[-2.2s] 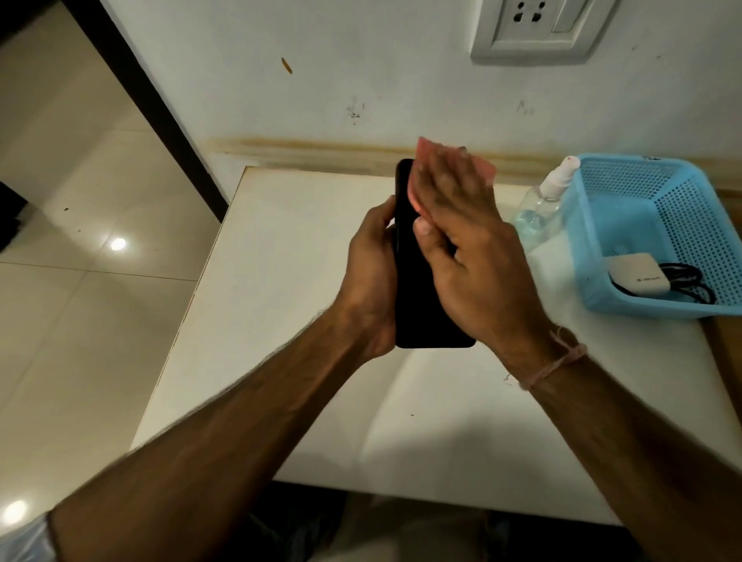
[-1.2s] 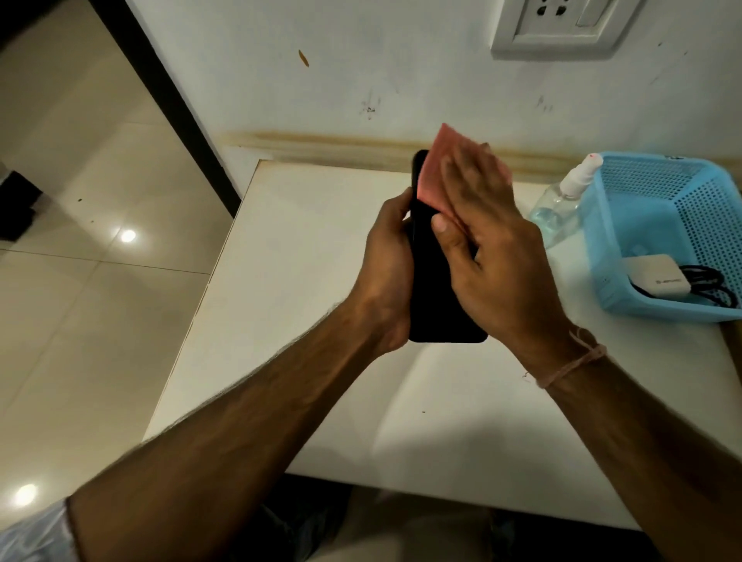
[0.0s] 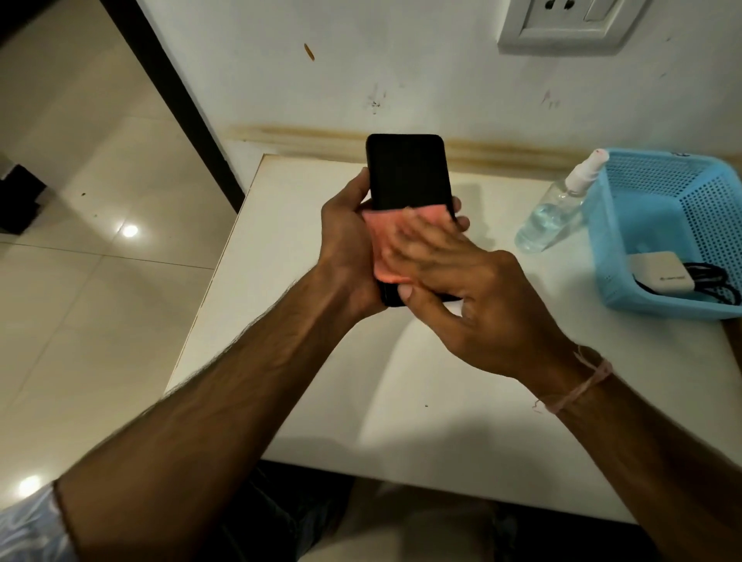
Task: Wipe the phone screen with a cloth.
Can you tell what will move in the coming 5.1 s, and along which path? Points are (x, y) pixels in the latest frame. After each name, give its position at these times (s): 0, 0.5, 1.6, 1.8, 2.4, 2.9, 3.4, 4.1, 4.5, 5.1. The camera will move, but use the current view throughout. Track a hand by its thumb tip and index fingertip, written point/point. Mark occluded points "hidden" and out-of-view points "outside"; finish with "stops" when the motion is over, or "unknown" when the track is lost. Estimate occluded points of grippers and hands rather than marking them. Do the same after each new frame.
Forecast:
black smartphone: (414, 218) (393, 206) (402, 215) (418, 228) (397, 210) (405, 217) (420, 226) (425, 225) (431, 228) (449, 249)
pink cleaning cloth: (408, 241) (399, 269) (440, 237) (416, 260) (440, 262) (442, 243) (443, 232) (445, 246) (445, 239) (480, 183)
left hand: (382, 170)/(448, 197) (349, 163)/(424, 181) (365, 172)/(436, 195) (378, 182)/(450, 206) (355, 170)/(428, 187) (369, 173)/(438, 194) (381, 179)/(452, 205) (393, 179)/(464, 204) (399, 182)/(471, 202) (421, 198)/(479, 210)
right hand: (405, 284)/(389, 246) (411, 304)/(391, 273) (434, 267)/(430, 224) (402, 302)/(388, 262) (448, 293)/(425, 254) (438, 274)/(427, 230) (421, 264)/(418, 217) (447, 262)/(434, 224) (451, 253)/(437, 216) (449, 212)/(449, 163)

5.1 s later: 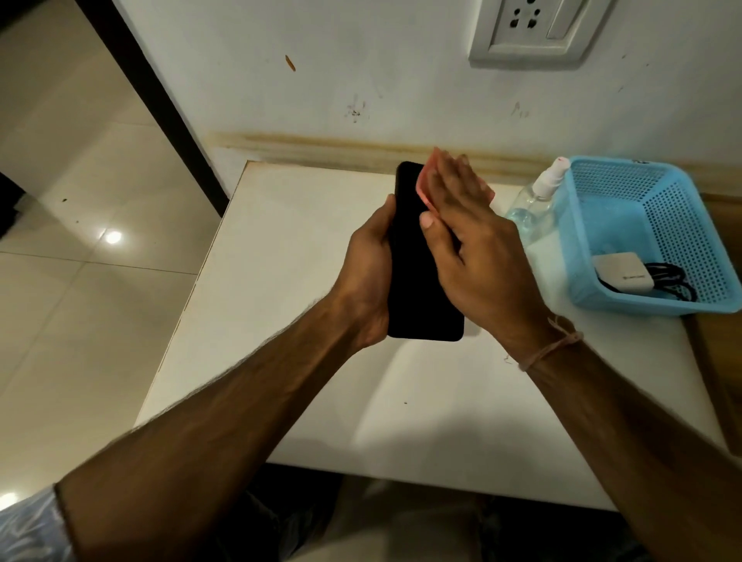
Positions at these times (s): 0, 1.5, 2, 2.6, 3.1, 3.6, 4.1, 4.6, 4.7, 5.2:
black smartphone: (424, 251) (419, 247) (418, 247) (427, 257) (419, 251) (411, 242) (421, 243) (423, 250) (425, 258) (411, 248)
pink cleaning cloth: (451, 189) (429, 211) (441, 204) (445, 191) (425, 202) (409, 220) (438, 194) (453, 188) (430, 191) (408, 212)
left hand: (397, 203)/(452, 214) (384, 198)/(444, 211) (381, 200)/(444, 213) (397, 206)/(448, 223) (382, 203)/(437, 214) (378, 191)/(434, 204) (381, 199)/(442, 211) (387, 204)/(444, 215) (397, 204)/(448, 218) (373, 197)/(432, 212)
right hand: (423, 216)/(422, 170) (419, 237)/(407, 197) (431, 225)/(422, 188) (412, 213)/(410, 172) (403, 235)/(395, 195) (406, 247)/(391, 212) (423, 222)/(416, 182) (424, 215)/(421, 172) (402, 224)/(396, 180) (384, 259)/(374, 217)

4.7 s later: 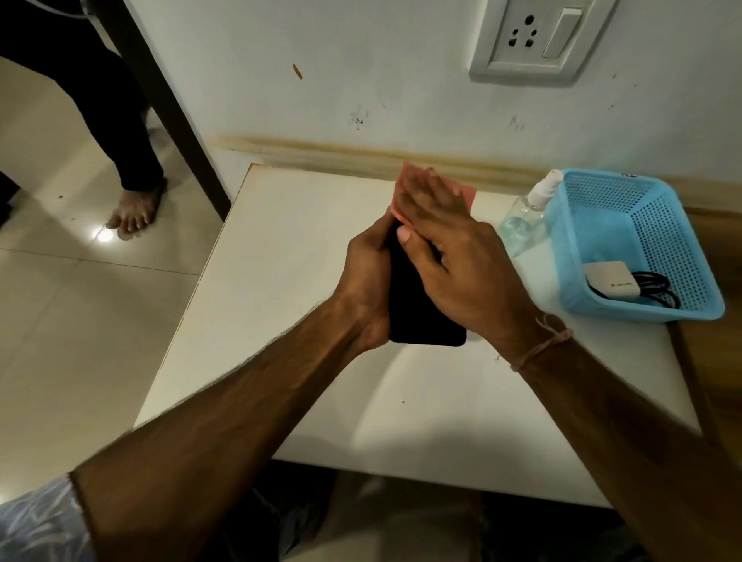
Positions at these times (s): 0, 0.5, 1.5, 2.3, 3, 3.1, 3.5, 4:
black smartphone: (424, 262) (411, 252) (406, 246) (403, 241) (404, 243) (409, 243) (415, 259) (404, 244)
pink cleaning cloth: (431, 198) (411, 218) (402, 251) (437, 281) (402, 317) (410, 315) (408, 155) (401, 295)
left hand: (399, 210)/(447, 225) (376, 203)/(432, 218) (362, 201)/(431, 220) (357, 199)/(434, 219) (360, 198)/(434, 220) (363, 200)/(437, 221) (380, 195)/(435, 206) (355, 201)/(431, 220)
right hand: (404, 229)/(398, 188) (386, 262)/(377, 222) (379, 300)/(371, 249) (415, 316)/(408, 263) (387, 362)/(367, 315) (402, 345)/(380, 301) (391, 193)/(378, 142) (385, 339)/(367, 292)

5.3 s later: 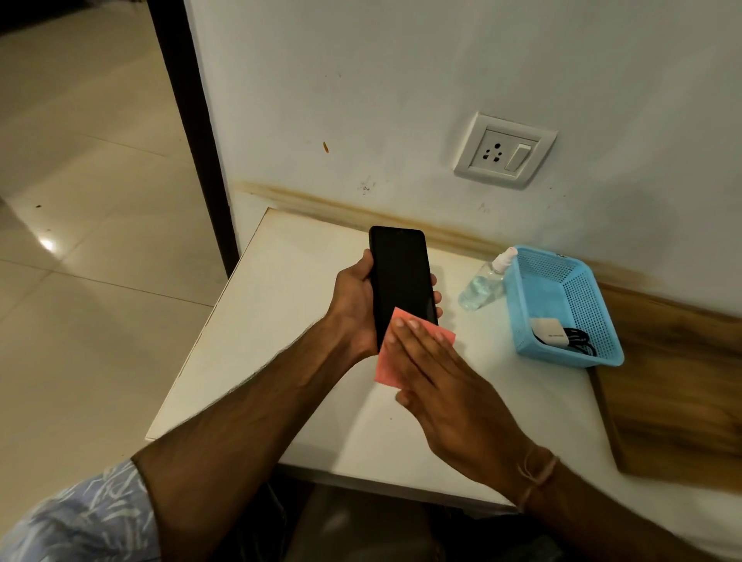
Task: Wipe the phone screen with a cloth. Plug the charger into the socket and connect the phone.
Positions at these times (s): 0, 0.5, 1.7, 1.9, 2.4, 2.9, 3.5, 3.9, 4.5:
black smartphone: (403, 290) (409, 309) (405, 294) (404, 295) (405, 300) (402, 300) (409, 287) (433, 264) (440, 262)
pink cleaning cloth: (412, 350) (405, 240) (467, 345) (474, 337) (472, 341) (490, 341) stops
left hand: (368, 255)/(424, 273) (392, 260)/(430, 266) (372, 261)/(425, 278) (372, 262)/(422, 279) (374, 265)/(417, 285) (376, 267)/(400, 282) (379, 272)/(389, 258) (407, 245)/(412, 227) (409, 247)/(416, 229)
right hand: (400, 382)/(394, 334) (392, 252)/(407, 218) (499, 375)/(468, 330) (501, 359)/(473, 321) (479, 351)/(461, 311) (428, 307)/(429, 294) (432, 297)/(435, 287) (463, 280)/(463, 267) (480, 286)/(468, 267)

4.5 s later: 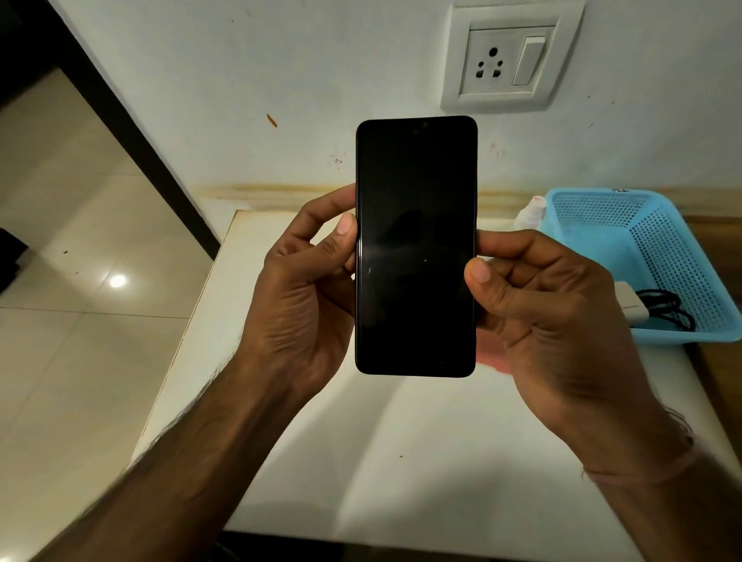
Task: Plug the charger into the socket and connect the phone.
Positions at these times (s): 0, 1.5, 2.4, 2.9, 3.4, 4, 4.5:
black smartphone: (416, 246) (399, 303) stops
white charger with black cable: (627, 304) (627, 304) (627, 304) (612, 303) (612, 299) (639, 267) (684, 214)
left hand: (361, 234)/(371, 204) (342, 255)/(380, 278) (364, 261)/(383, 292) (371, 272)/(381, 285) (375, 276)/(375, 274) (378, 275)/(381, 270) (501, 295)/(494, 259)
right hand: (476, 276)/(458, 245) (435, 299)/(430, 287) (614, 220)/(610, 210) (608, 325)/(590, 287) (595, 324)/(578, 278) (622, 306)/(616, 270) (621, 290)/(616, 231)

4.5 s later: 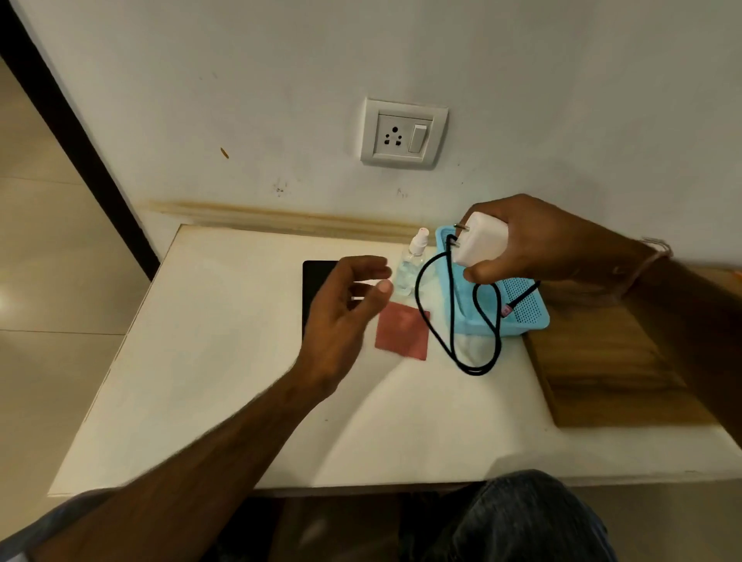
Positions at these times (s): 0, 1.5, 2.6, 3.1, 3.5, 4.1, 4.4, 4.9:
white charger with black cable: (480, 240) (348, 248) (321, 180) (224, 155) (239, 163) (319, 151) (343, 154) (345, 97)
left hand: (390, 284)/(389, 264) (347, 243)/(369, 246) (302, 150)/(332, 202) (207, 119)/(242, 155) (236, 125)/(235, 160) (316, 131)/(327, 160) (341, 141)/(348, 163) (340, 91)/(346, 108)
right hand: (456, 282)/(455, 249) (351, 259)/(354, 236) (381, 224)/(385, 219) (416, 300)/(406, 316) (403, 306)/(398, 325) (334, 285)/(349, 310) (382, 205)/(383, 188) (377, 248)/(361, 262)

